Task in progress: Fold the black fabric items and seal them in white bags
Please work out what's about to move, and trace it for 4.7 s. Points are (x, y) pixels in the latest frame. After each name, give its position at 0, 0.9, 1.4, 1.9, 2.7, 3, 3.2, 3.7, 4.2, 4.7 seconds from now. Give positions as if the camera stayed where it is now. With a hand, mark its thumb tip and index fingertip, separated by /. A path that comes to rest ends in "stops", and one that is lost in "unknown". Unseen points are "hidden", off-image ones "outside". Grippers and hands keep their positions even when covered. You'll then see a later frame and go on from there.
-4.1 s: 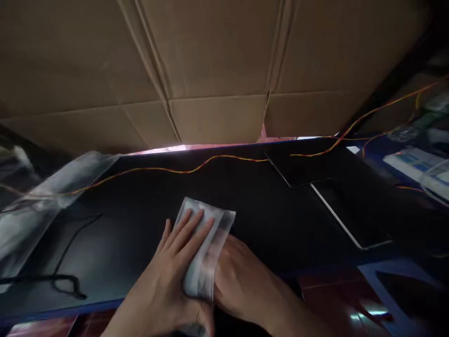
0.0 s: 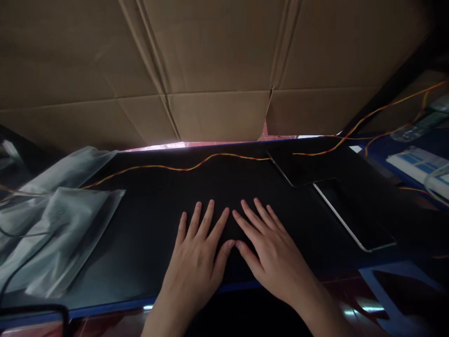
white translucent zip bag: (72, 239) (72, 239) (72, 239) (118, 247) (195, 262) (193, 265) (189, 265) (192, 260) (190, 266) (115, 250)
left hand: (228, 239)/(230, 210) (226, 239)/(229, 210) (205, 238)/(212, 217) unknown
right hand: (239, 241)/(232, 213) (239, 241)/(233, 212) (239, 241)/(233, 213) (238, 240)/(233, 214) (239, 215)/(233, 214) (231, 202)/(230, 212) (229, 220)/(233, 237) (240, 266)/(234, 281) (217, 238)/(204, 211) (273, 216)/(268, 197)

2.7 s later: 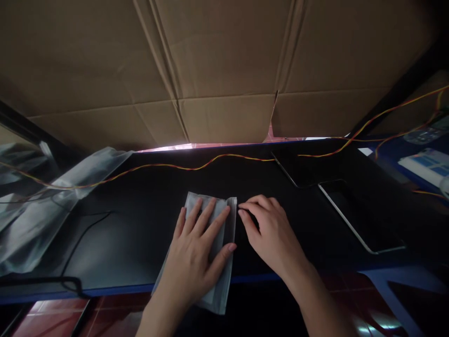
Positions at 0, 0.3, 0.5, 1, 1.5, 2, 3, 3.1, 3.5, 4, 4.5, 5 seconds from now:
white translucent zip bag: (201, 251) (200, 254) (196, 253) (200, 249) (199, 251) (132, 238) (102, 242) stops
black fabric item: hidden hidden hidden hidden hidden (254, 219) (247, 230) (246, 234) (252, 241) (246, 244) (242, 236) (234, 232)
left hand: (228, 242)/(230, 209) (224, 244)/(229, 211) (217, 232)/(224, 206) (212, 228)/(217, 205) (209, 235)/(209, 202) (158, 225)/(157, 203) (206, 259)/(212, 240) (205, 258)/(212, 240) (180, 269)/(191, 251) (184, 258)/(187, 232) (206, 239)/(214, 237) (204, 232)/(205, 204)
right hand: (243, 212)/(237, 211) (235, 200)/(235, 210) (233, 217)/(236, 233) (243, 260)/(237, 274) (221, 233)/(210, 207) (276, 214)/(271, 196) (305, 223)/(304, 204) (282, 229)/(282, 208) (332, 234)/(334, 217) (281, 196)/(280, 200) (250, 213)/(242, 207) (255, 253)/(245, 206)

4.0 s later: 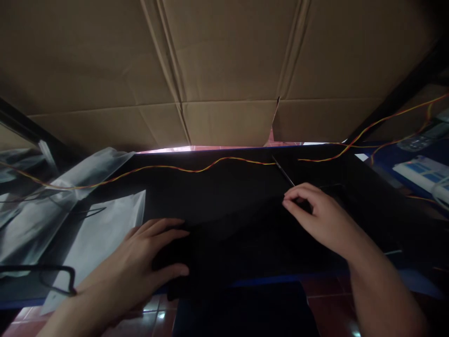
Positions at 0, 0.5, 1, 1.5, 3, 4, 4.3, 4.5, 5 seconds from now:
black fabric item: (249, 245) (245, 238) (237, 234) (235, 242) (241, 243) (245, 239) (249, 237) (235, 236) (237, 237)
left hand: (186, 260)/(189, 233) (210, 241)/(217, 239) (207, 234)/(208, 206) (209, 243)/(208, 209) (177, 252)/(192, 227) (198, 258)/(214, 234) (204, 259)/(218, 235) (206, 258)/(221, 237) (201, 263)/(218, 241)
right hand: (282, 199)/(282, 203) (253, 215)/(244, 209) (258, 254)/(247, 208) (269, 290)/(248, 265) (302, 238)/(290, 223) (305, 224)/(313, 214) (303, 210)/(310, 212) (272, 220)/(265, 211) (280, 221)/(287, 225)

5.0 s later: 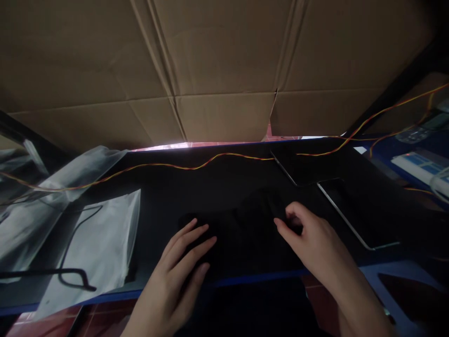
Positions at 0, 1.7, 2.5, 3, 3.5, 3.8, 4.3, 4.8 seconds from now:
white translucent zip bag: (95, 249) hidden hidden (168, 248) (177, 238) (182, 233) (178, 243) (179, 235)
black fabric item: (235, 236) (226, 239) (222, 232) (227, 231) (243, 276) (227, 273) (218, 274) (217, 251)
right hand: (279, 218)/(286, 222) (254, 248)/(244, 217) (194, 246)/(179, 243) (205, 270)/(195, 274) (241, 335)/(225, 273) (248, 271)/(223, 245) (193, 329)/(189, 253) (194, 244)/(188, 221)

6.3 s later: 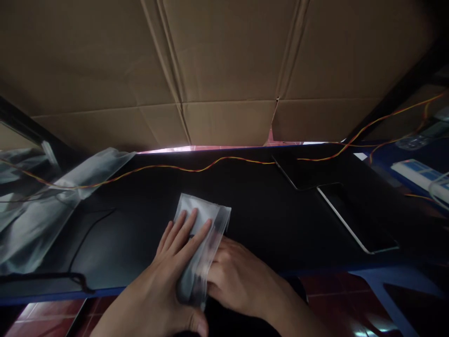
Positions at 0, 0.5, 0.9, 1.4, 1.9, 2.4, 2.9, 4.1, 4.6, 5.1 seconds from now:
white translucent zip bag: (195, 245) (185, 255) (191, 251) (190, 246) (192, 244) (201, 233) (196, 247) (176, 220) (176, 222) (192, 246)
left hand: (211, 335)/(204, 225) (197, 273)/(191, 220) (206, 309)/(195, 221) (211, 327)/(202, 232) (197, 290)/(207, 301) (189, 276)/(205, 282) (154, 304)/(165, 319) (180, 262)/(189, 264) (180, 256)/(185, 242) (215, 250)/(213, 232)
right hand: (196, 278)/(194, 279) (204, 268)/(193, 260) (200, 250)/(181, 235) (200, 249)/(196, 234) (213, 243)/(202, 233) (214, 279)/(209, 280) (233, 239)/(227, 245) (334, 206)/(354, 212) (283, 220)/(286, 202) (226, 206)/(223, 207)

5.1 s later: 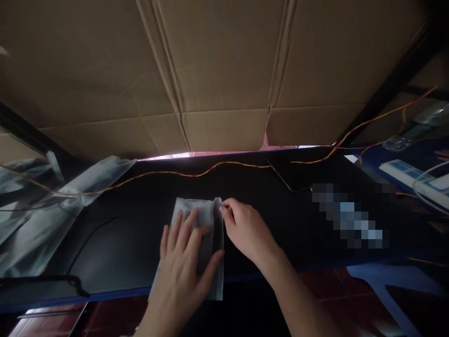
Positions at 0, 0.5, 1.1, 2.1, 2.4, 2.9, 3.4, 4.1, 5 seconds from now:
white translucent zip bag: (191, 246) (194, 247) (193, 241) (159, 236) (127, 234) (115, 230) stops
black fabric item: hidden hidden hidden (199, 225) (244, 216) (226, 228) (244, 239) (241, 242) (229, 234)
left hand: (214, 250)/(211, 233) (218, 250)/(218, 217) (205, 237)/(209, 209) (173, 250)/(168, 219) (144, 243)/(150, 221) (206, 250)/(215, 232) (187, 252)/(198, 238) (166, 257)/(178, 244) (203, 233)/(209, 229)
right hand: (223, 208)/(220, 210) (225, 199)/(224, 212) (224, 250)/(225, 265) (210, 221)/(207, 200) (256, 211)/(257, 196) (234, 214)/(220, 206) (303, 215)/(305, 200) (307, 233)/(304, 205) (254, 246)/(243, 214)

